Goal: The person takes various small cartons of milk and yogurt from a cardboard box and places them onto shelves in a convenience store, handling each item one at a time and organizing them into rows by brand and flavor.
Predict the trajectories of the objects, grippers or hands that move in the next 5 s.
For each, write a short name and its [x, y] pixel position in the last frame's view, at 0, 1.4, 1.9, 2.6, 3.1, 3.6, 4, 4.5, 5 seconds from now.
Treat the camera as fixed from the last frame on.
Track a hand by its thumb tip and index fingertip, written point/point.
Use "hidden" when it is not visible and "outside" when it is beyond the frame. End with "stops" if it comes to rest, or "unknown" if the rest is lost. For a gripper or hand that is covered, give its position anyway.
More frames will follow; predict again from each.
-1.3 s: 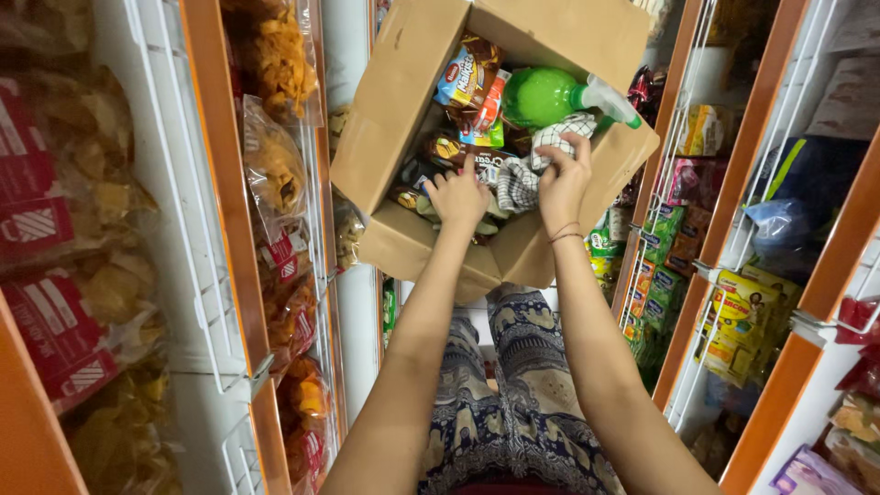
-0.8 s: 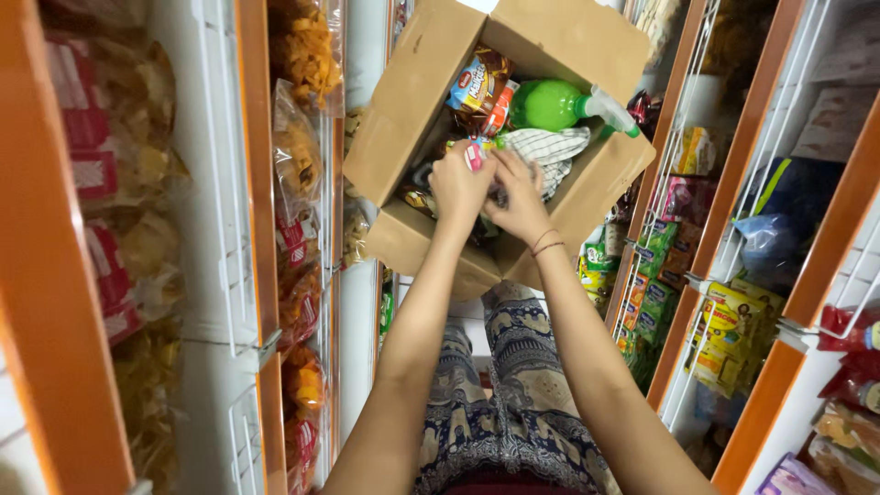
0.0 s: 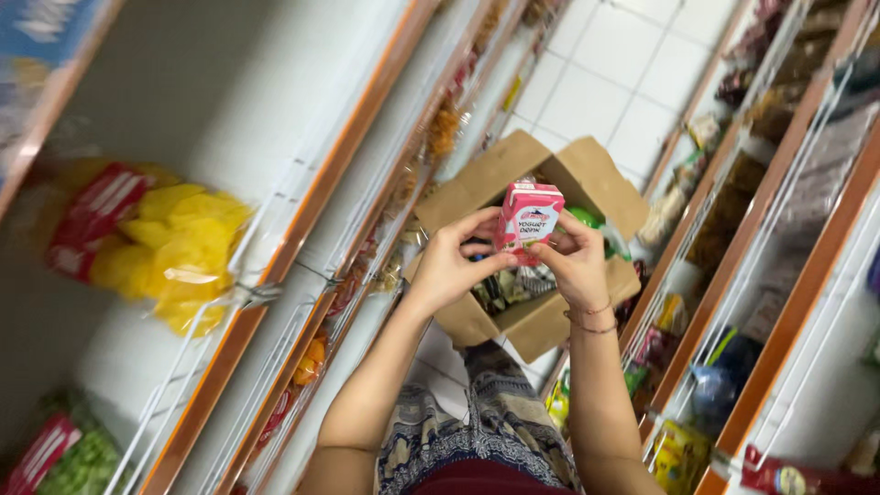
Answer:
pink strawberry yogurt drink carton: [529, 223] [593, 190] [594, 101] [548, 69] outside outside outside outside outside
left hand: [513, 259]/[502, 211] [596, 252]/[568, 193] [607, 155]/[572, 101] [564, 114]/[530, 67] outside outside outside outside outside
right hand: [530, 247]/[537, 206] [610, 243]/[627, 162] [614, 140]/[616, 66] [565, 102]/[558, 36] outside outside outside outside outside

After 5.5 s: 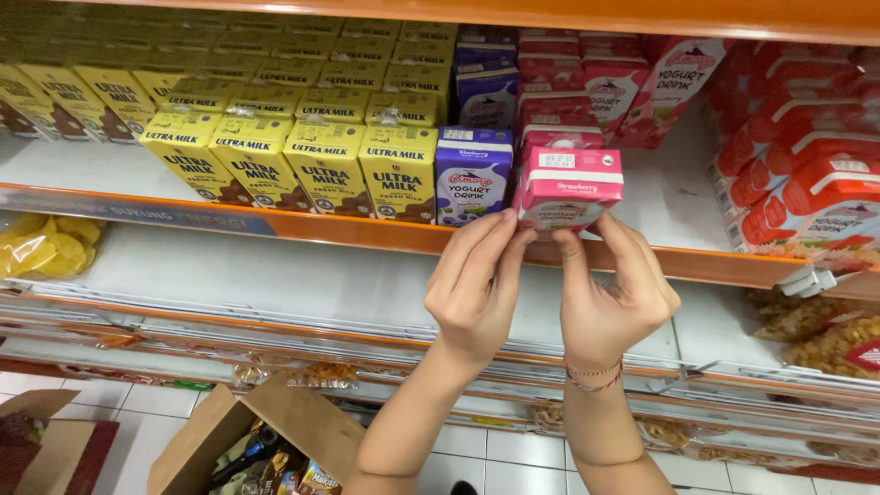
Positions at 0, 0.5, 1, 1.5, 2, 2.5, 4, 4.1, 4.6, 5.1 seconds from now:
pink strawberry yogurt drink carton: [568, 191] [569, 184] [562, 186] [568, 189] [573, 187] [583, 159] hidden hidden hidden hidden
orange mixed fruit yogurt drink carton: hidden hidden hidden hidden hidden hidden [348, 384] [363, 389] [388, 391] [381, 390]
black and white checkered cloth: outside outside outside outside outside outside [332, 386] [336, 381] [332, 384] [317, 404]
left hand: [524, 229]/[508, 215] [524, 221]/[509, 213] [520, 226]/[506, 207] [479, 207]/[500, 146] [471, 202]/[499, 159] [488, 207]/[510, 162] [300, 436]/[288, 413] [308, 418]/[294, 397] [329, 404]/[325, 397] [336, 415]/[317, 401]
right hand: [563, 224]/[600, 210] [564, 221]/[592, 206] [563, 219]/[585, 204] [540, 219]/[606, 191] [541, 217]/[603, 193] [555, 205]/[617, 172] [331, 386]/[326, 369] [343, 379]/[336, 364] [350, 382]/[345, 368] [348, 401]/[337, 384]

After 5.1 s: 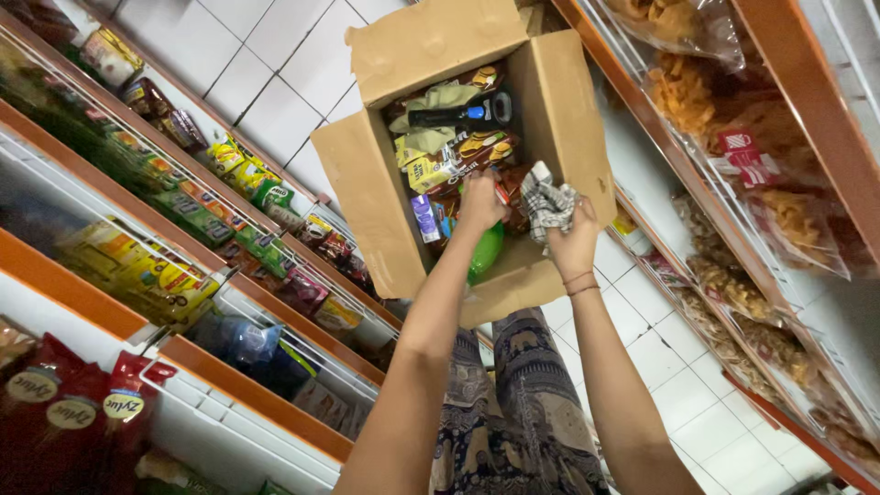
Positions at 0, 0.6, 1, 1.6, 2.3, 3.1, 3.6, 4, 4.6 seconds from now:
orange mixed fruit yogurt drink carton: [500, 195] [493, 189] [622, 247] outside outside outside outside outside outside
black and white checkered cloth: [547, 203] [824, 456] stops
left hand: [506, 210]/[496, 178] [496, 205]/[481, 146] [599, 277]/[611, 214] outside outside outside outside outside outside
right hand: [555, 218]/[561, 193] [527, 223]/[531, 169] [622, 275]/[615, 225] outside outside outside outside outside outside

